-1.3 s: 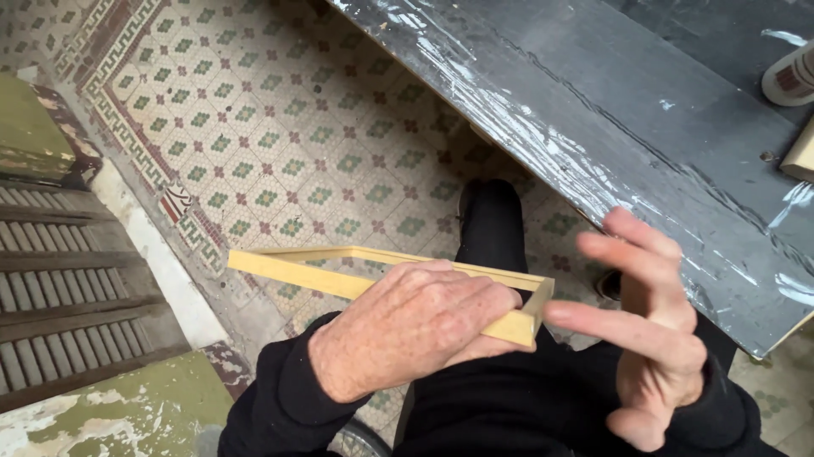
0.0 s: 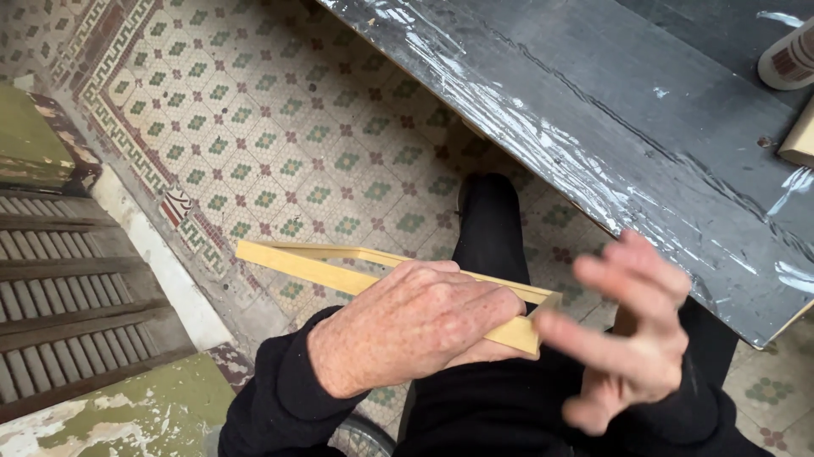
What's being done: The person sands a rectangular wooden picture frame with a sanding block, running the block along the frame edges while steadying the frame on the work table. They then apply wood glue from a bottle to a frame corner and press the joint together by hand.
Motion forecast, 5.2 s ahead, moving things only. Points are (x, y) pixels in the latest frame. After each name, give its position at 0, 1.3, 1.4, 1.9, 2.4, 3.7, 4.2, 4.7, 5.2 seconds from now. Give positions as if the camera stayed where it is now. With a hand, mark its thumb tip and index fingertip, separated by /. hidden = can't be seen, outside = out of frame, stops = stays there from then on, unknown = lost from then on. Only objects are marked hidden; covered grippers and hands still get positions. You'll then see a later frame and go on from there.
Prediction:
rectangular wooden picture frame: (401, 282) (492, 170) (533, 135) (547, 121) (636, 96) (636, 96) (636, 96) (616, 140) (653, 124)
glue bottle: (790, 58) (790, 58) (790, 58) (790, 58) (790, 58) outside hidden hidden hidden
wooden sanding block: (801, 135) (801, 135) (801, 135) (801, 135) (801, 135) (801, 135) (802, 170) (764, 308) (702, 279)
left hand: (516, 358)/(498, 317) (546, 249)/(552, 221) (597, 249)/(604, 218) (598, 249)/(592, 232) (612, 191)/(672, 140) outside unknown
right hand: (586, 429)/(549, 320) (591, 329)/(590, 275) (596, 347)/(602, 289) (696, 367)/(665, 370) (617, 348)/(600, 253) outside (764, 184)/outside (725, 368)/(777, 321) (683, 341)/(706, 287)

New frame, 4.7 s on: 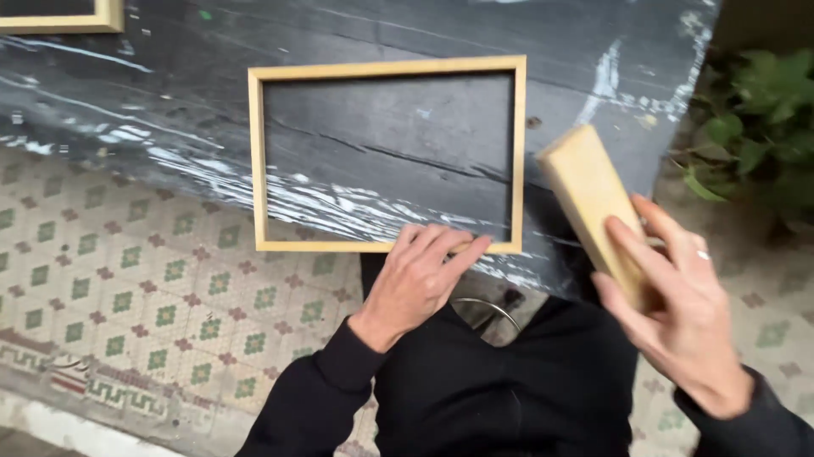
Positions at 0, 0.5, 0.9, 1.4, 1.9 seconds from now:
rectangular wooden picture frame: (388, 156) (413, 119) (433, 107) stops
wooden sanding block: (600, 216) (549, 207) (547, 195) (555, 175) (566, 184)
left hand: (458, 267)/(485, 238) (484, 232)/(504, 208) (483, 233)/(507, 209) (490, 230)/(503, 212) (489, 217)/(496, 208)
right hand: (601, 281)/(613, 224) (566, 268)/(554, 217) (556, 263)/(545, 211) (562, 252)/(563, 203) (570, 256)/(569, 212)

